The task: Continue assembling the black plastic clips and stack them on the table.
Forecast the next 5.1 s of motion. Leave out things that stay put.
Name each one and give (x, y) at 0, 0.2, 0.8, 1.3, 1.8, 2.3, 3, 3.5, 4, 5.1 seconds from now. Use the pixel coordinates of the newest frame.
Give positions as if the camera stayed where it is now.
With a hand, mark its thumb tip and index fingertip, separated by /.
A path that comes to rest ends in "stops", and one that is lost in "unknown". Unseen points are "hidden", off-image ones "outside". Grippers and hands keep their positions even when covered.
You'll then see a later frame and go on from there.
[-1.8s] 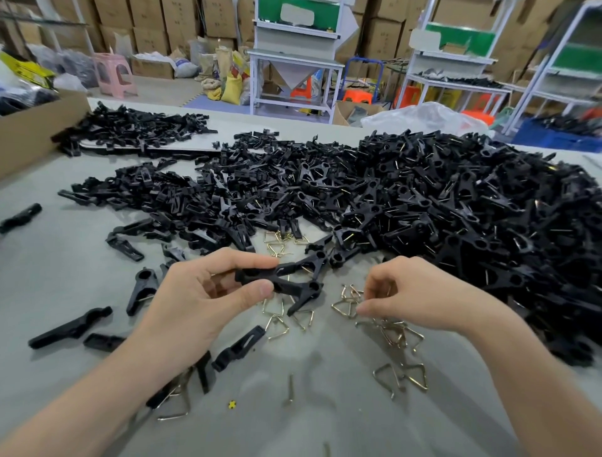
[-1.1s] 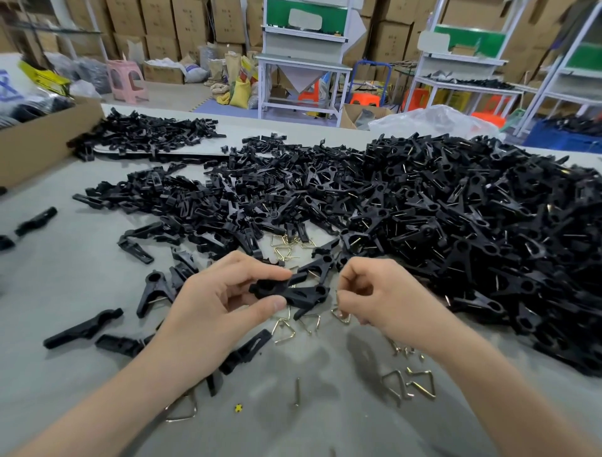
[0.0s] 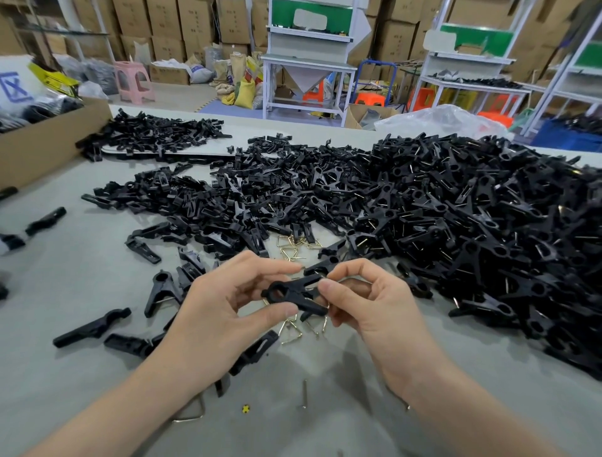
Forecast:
black plastic clip: (294, 292) (296, 296) (297, 303) (303, 303) (306, 295) (325, 277) hidden hidden hidden hidden
black plastic clip: hidden hidden hidden hidden hidden hidden hidden (262, 291) (277, 286) (288, 279)
brass wire spring: (346, 282) (343, 284) (330, 292) (317, 300) (320, 298) hidden hidden hidden hidden hidden
left hand: (298, 312)/(308, 266) (300, 317)/(310, 276) (310, 324)/(315, 294) (308, 326)/(312, 289) (307, 319)/(316, 279) (210, 228)/(219, 212) (238, 286)/(231, 266) (275, 255)/(268, 286) (284, 285)/(293, 289) (289, 296)/(290, 286)
right hand: (314, 287)/(326, 282) (315, 289)/(324, 284) (309, 300)/(305, 289) (328, 298)/(262, 298) (330, 299)/(276, 294) (339, 295)/(299, 265) (411, 253)/(455, 181) (266, 328)/(267, 268) (280, 321)/(286, 285) (321, 292)/(315, 280)

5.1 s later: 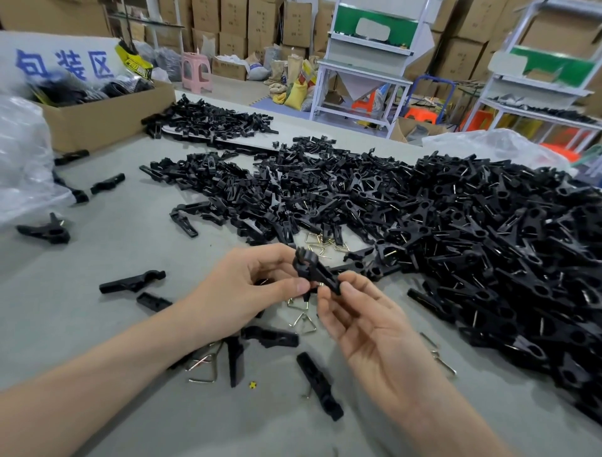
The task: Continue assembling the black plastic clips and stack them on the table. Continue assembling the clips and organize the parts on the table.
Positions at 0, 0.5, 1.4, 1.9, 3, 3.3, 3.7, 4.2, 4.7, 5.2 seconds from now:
black plastic clip: (312, 270) (316, 278) (307, 294) (297, 269) (312, 275) (314, 280) (302, 262) (302, 259) (312, 271) (318, 278)
brass wire spring: hidden hidden hidden hidden (331, 280) (332, 287) (404, 346) (404, 346) (404, 346) hidden
brass wire spring: hidden hidden hidden (366, 320) (366, 320) (366, 320) (366, 320) (362, 317) (367, 268) (341, 284)
left hand: (311, 287)/(313, 278) (315, 295)/(326, 280) (322, 320)/(311, 290) (300, 278)/(298, 257) (311, 290)/(314, 263) (314, 296)/(320, 270) (307, 278)/(309, 252) (302, 273)/(305, 250) (312, 291)/(316, 262) (321, 300)/(323, 266)
right hand: (342, 289)/(338, 276) (330, 292)/(328, 289) (348, 283)/(339, 291) (402, 358)/(410, 335) (337, 295)/(340, 290) (338, 292)/(346, 284) (381, 268)/(378, 239) (353, 311)/(358, 312) (376, 274)/(383, 277) (345, 289)/(341, 280)

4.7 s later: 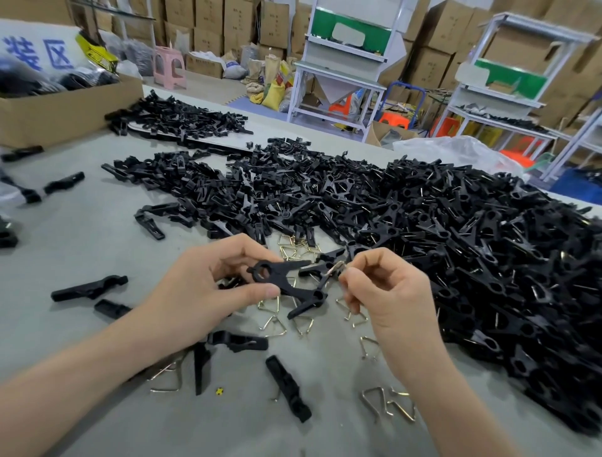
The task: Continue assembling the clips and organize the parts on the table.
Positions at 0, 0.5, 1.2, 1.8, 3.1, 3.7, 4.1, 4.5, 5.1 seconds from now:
black plastic clip: (279, 274) (285, 282) (287, 288) (289, 293) (287, 297) stops
brass wire spring: (334, 270) (307, 287) (302, 293) hidden (298, 298) hidden hidden hidden (291, 312)
left hand: (279, 295)/(284, 265) (288, 304)/(290, 269) (289, 307)/(294, 271) (290, 307)/(296, 276) (288, 310)/(296, 288) (299, 311)/(314, 275) (299, 314)/(314, 273) (283, 312)/(304, 288) (282, 310)/(303, 286)
right hand: (344, 277)/(350, 279) (312, 292)/(308, 283) (306, 298)/(297, 294) (305, 305)/(300, 308) (304, 297)/(257, 289) (300, 300)/(268, 278) (287, 300)/(267, 280) (276, 308)/(259, 292) (297, 305)/(261, 299)

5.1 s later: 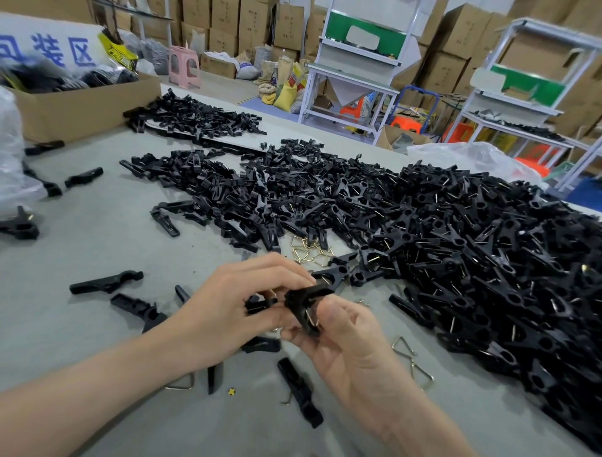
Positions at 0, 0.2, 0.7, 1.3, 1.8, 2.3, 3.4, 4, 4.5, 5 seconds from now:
black plastic clip: (305, 302) (304, 306) (303, 304) (447, 263) hidden hidden hidden hidden hidden hidden
black plastic clip: hidden hidden hidden hidden (286, 297) (312, 282) (307, 278) (294, 285) stops
left hand: (296, 312)/(319, 289) (297, 317)/(317, 295) (313, 318)/(329, 273) (273, 288)/(308, 269) (270, 276)/(311, 270) (266, 265)/(303, 247) (279, 286)/(260, 274) (291, 298)/(284, 276) (297, 304)/(306, 256) (294, 305)/(306, 258)
right hand: (318, 309)/(278, 300) (309, 306)/(278, 301) (306, 296)/(272, 288) (409, 253)/(475, 225) (278, 325)/(301, 244) (303, 310)/(310, 264) (318, 287)/(313, 280) (307, 293)/(314, 300) (311, 292)/(305, 280) (311, 298)/(299, 284)

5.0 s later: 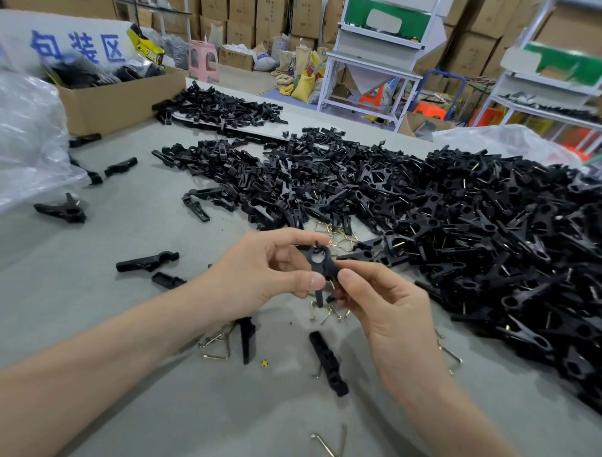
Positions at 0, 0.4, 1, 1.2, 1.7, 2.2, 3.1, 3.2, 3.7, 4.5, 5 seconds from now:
black plastic clip: (323, 268) (321, 272) (318, 253) (321, 259) (328, 277) (329, 282) (332, 286) (330, 286) (335, 291) (340, 283) (385, 259)
brass wire spring: hidden hidden (407, 337) (409, 337) (363, 266) (350, 286) hidden hidden hidden hidden hidden
left hand: (326, 283)/(336, 239) (326, 290)/(321, 265) (325, 272)/(320, 246) (326, 280)/(320, 253) (329, 296)/(321, 272) (340, 301)/(325, 279) (341, 305)/(335, 283) (342, 304)/(335, 283) (340, 298)/(337, 286) (346, 326)/(356, 238) (240, 201)/(220, 196)
right hand: (342, 276)/(330, 264) (359, 263)/(353, 265) (389, 331)/(417, 325) (393, 333)/(414, 328) (372, 266)/(371, 270) (351, 274)/(362, 297) (350, 285)/(336, 294) (327, 293)/(341, 302) (340, 292)/(319, 284) (348, 286)/(310, 268) (355, 268)/(367, 234)

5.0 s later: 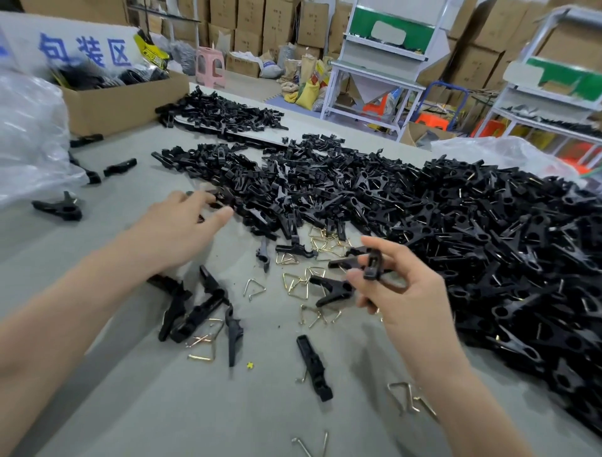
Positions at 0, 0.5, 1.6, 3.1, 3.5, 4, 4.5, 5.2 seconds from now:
black plastic clip half: (314, 367) (314, 367) (342, 308) (311, 289) (307, 259) (308, 258) (315, 270) (319, 277)
black plastic clip half: hidden hidden (286, 310) (311, 309) (310, 273) (315, 275) (325, 290) (324, 291)
left hand: (233, 204)/(215, 198) (226, 321)/(250, 283) (305, 302)/(303, 302) (318, 311)/(326, 283) (304, 283)/(299, 257) (307, 282)/(304, 254) (319, 293)/(313, 265) (322, 300)/(320, 272)
right hand: (344, 273)/(357, 239) (278, 302)/(300, 279) (341, 288)/(332, 278) (325, 299)/(330, 289) (350, 278)/(352, 283) (340, 307)/(335, 302) (402, 291)/(400, 302) (426, 340)/(421, 344)

